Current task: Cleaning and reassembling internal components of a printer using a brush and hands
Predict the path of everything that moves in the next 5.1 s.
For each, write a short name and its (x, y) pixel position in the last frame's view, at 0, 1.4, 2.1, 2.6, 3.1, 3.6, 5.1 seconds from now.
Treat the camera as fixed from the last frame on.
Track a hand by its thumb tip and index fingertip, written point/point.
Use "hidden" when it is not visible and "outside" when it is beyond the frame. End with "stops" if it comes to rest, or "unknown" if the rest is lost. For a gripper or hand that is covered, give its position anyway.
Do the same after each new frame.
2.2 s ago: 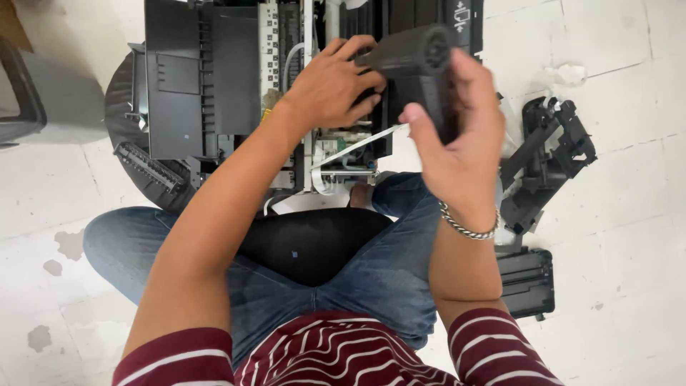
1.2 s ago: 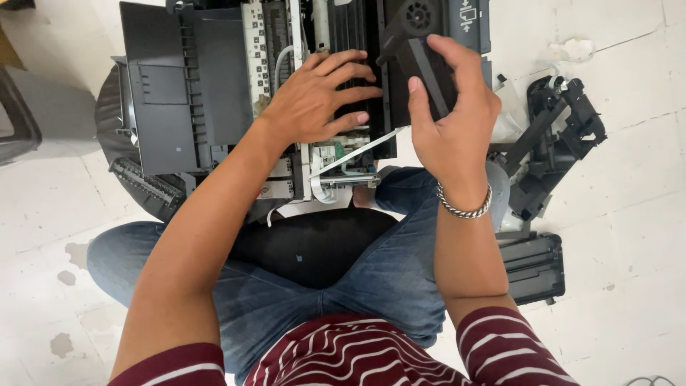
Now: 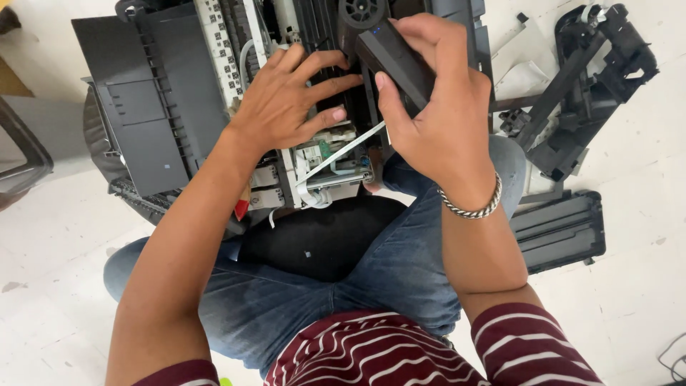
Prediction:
black handheld air blower: (386, 48) (374, 63) (426, 138) (406, 177) (406, 183) (400, 185) (382, 121)
opened black printer: (268, 91) (258, 133) (257, 137) (244, 120) stops
black blower nozzle: hidden hidden (371, 125) (369, 162) (369, 155) (371, 155) hidden
left hand: (343, 115)/(360, 76) (365, 123)/(373, 86) (375, 106)/(383, 73) (369, 100)/(377, 72) (353, 89)/(368, 68) (337, 92)/(361, 78) (332, 90)/(366, 72)
right hand: (382, 75)/(408, 28) (386, 68)/(392, 40) (431, 164)/(458, 125) (411, 203)/(430, 173) (410, 202)/(417, 169) (411, 200)/(411, 160) (376, 144)/(397, 112)

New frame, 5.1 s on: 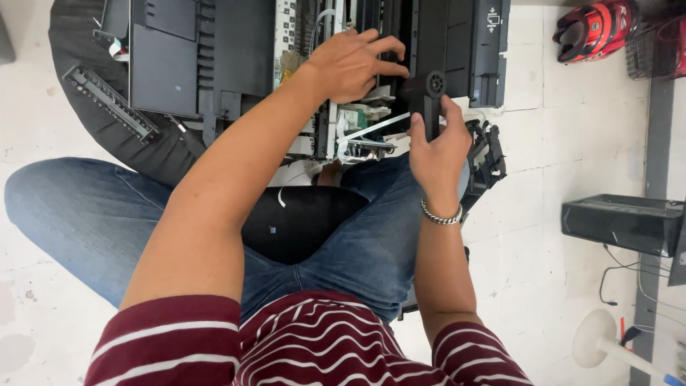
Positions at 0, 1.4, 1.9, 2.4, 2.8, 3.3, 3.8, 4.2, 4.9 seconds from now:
black handheld air blower: (427, 100) outside outside outside outside outside (440, 15) outside outside
left hand: (376, 73)/(406, 71) (382, 85)/(410, 83) (381, 86)/(409, 84) (382, 88)/(409, 83) (381, 82)/(410, 77) (381, 78)/(410, 67) (383, 82)/(410, 72) (384, 88)/(410, 76) (385, 88)/(411, 75)
right hand: (417, 115)/(438, 98) outside outside outside outside (446, 1)/outside (437, 24)/(441, 19) (439, 6)/outside outside

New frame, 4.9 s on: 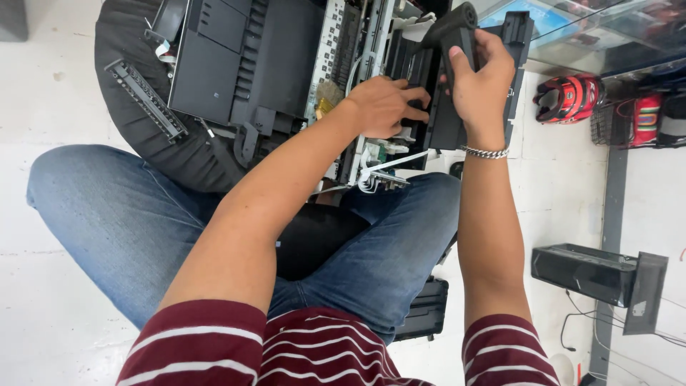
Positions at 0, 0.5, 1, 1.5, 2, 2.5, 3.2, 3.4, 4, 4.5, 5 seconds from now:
black handheld air blower: (456, 39) (445, 51) (434, 99) (383, 30) (344, 14) (300, 3) outside (278, 8) (261, 1) (270, 12) outside
opened black printer: (345, 80) (345, 80) (345, 80) (343, 79) (338, 78) (343, 83) (326, 75) stops
black hinged printer panel: (209, 57) (209, 57) (209, 57) (207, 57) (224, 50) (232, 56) (232, 51) (231, 46) (234, 49) (232, 52) (228, 35)
black blower nozzle: (424, 43) (416, 68) (408, 93) (353, 47) hidden hidden hidden hidden hidden hidden (248, 1)
left hand: (405, 127)/(428, 119) (398, 117)/(426, 112) (244, 60)/(264, 32) (255, 80)/(259, 57) (229, 55)/(224, 34) (207, 59)/(184, 38) (206, 57)/(182, 33) (203, 57)/(180, 32) (209, 63)/(182, 36) (210, 63)/(181, 30) (204, 49)/(197, 43)
right hand: (457, 46)/(465, 35) (445, 56)/(449, 43) (438, 105)/(442, 86) (379, 52)/(391, 27) (347, 28)/(353, 10) (300, 20)/(301, 2) (281, 7)/outside (280, 26)/(283, 11) (263, 20)/outside (271, 32)/(277, 15) (279, 3)/outside

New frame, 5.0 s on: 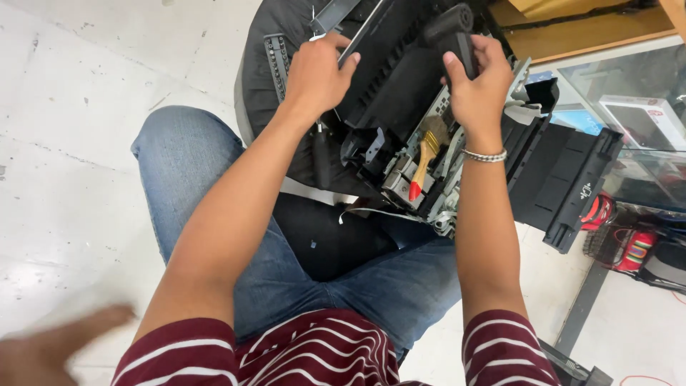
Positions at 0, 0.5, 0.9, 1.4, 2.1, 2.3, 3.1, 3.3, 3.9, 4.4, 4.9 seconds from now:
black handheld air blower: (456, 38) (515, 79) (483, 85) (447, 87) (445, 74) (465, 47) (536, 72) (534, 89) (466, 55) (452, 77) (438, 96)
black hinged printer panel: (370, 48) (410, 53) (407, 55) (403, 62) (404, 63) (404, 61) (396, 70) (396, 71) (395, 67) (394, 66) (359, 72)
black blower nozzle: (423, 39) (463, 73) hidden hidden hidden hidden (501, 78) hidden hidden hidden hidden
left hand: (355, 56)/(348, 47) (384, 80)/(401, 68) (381, 78)/(376, 81) (383, 76)/(386, 87) (382, 77)/(383, 91) (383, 76)/(381, 90) (381, 75)/(389, 95) (383, 75)/(380, 84) (380, 75)/(378, 88) (377, 72)/(374, 84) (319, 29)/(354, 41)
right hand: (450, 54)/(464, 43) (512, 93)/(526, 78) (470, 103)/(485, 87) (443, 101)/(447, 84) (444, 81)/(451, 69) (462, 58)/(470, 48) (531, 86)/(548, 76) (527, 101)/(546, 88) (461, 68)/(475, 46) (452, 89)/(456, 76) (436, 111)/(440, 93)

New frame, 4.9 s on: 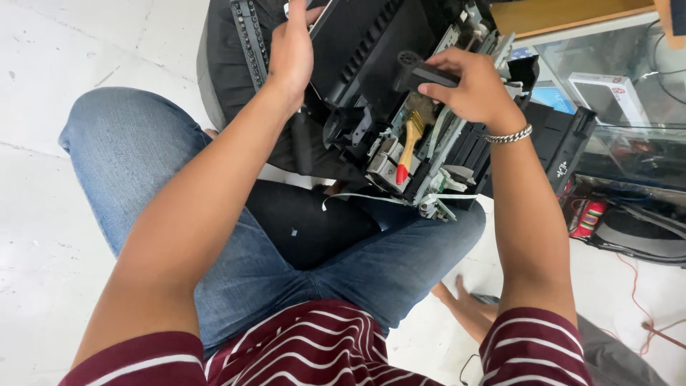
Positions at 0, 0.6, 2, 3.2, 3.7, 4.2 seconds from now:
black handheld air blower: (423, 72) (434, 35) (471, 87) (463, 87) (472, 89) (538, 107)
black hinged printer panel: (343, 43) (340, 34) (341, 7) stops
black blower nozzle: hidden hidden (399, 73) (431, 60) (436, 62) (502, 95)
left hand: outside/(334, 7) (332, 9)/outside (399, 85)/(407, 60) (440, 86)/(455, 55) (455, 86)/(466, 54) (420, 88)/(414, 57)
right hand: (421, 87)/(425, 68) (427, 46)/(434, 31) (465, 101)/(478, 97) (460, 100)/(472, 93) (471, 103)/(478, 88) (529, 118)/(549, 112)

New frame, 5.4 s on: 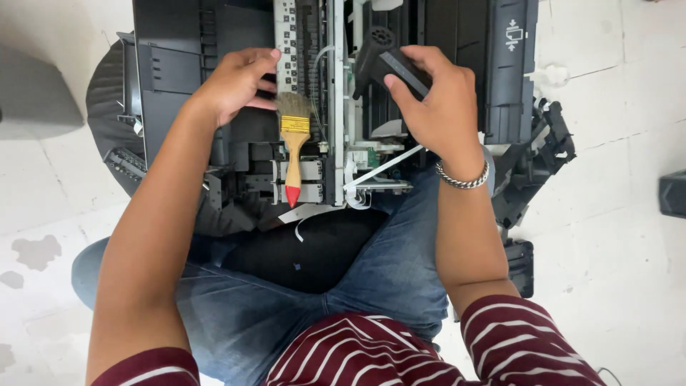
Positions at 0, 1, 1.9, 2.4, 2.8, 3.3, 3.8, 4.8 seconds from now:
black handheld air blower: (391, 61) (424, 51) outside (341, 59) (345, 94) (368, 105) (364, 144) (294, 160)
opened black printer: (327, 94) (340, 93) (333, 94) (332, 92) (332, 93) (332, 95) (337, 121) (309, 131)
black blower nozzle: (359, 88) hidden hidden (305, 78) (310, 115) (329, 129) (333, 168) hidden
left hand: (277, 53)/(279, 56) (312, 101)/(286, 71) (304, 104)/(274, 69) (299, 101)/(284, 102) (302, 108)/(280, 135) (293, 116)/(277, 108) (296, 193)/(276, 162) (252, 205)/(272, 180)
right hand: (391, 78)/(402, 54) (420, 73)/(442, 45) (362, 36)/outside (347, 81)/(348, 48) (350, 114)/(347, 82) (379, 125)/(379, 97) (378, 156)/(366, 130) (308, 176)/(290, 152)

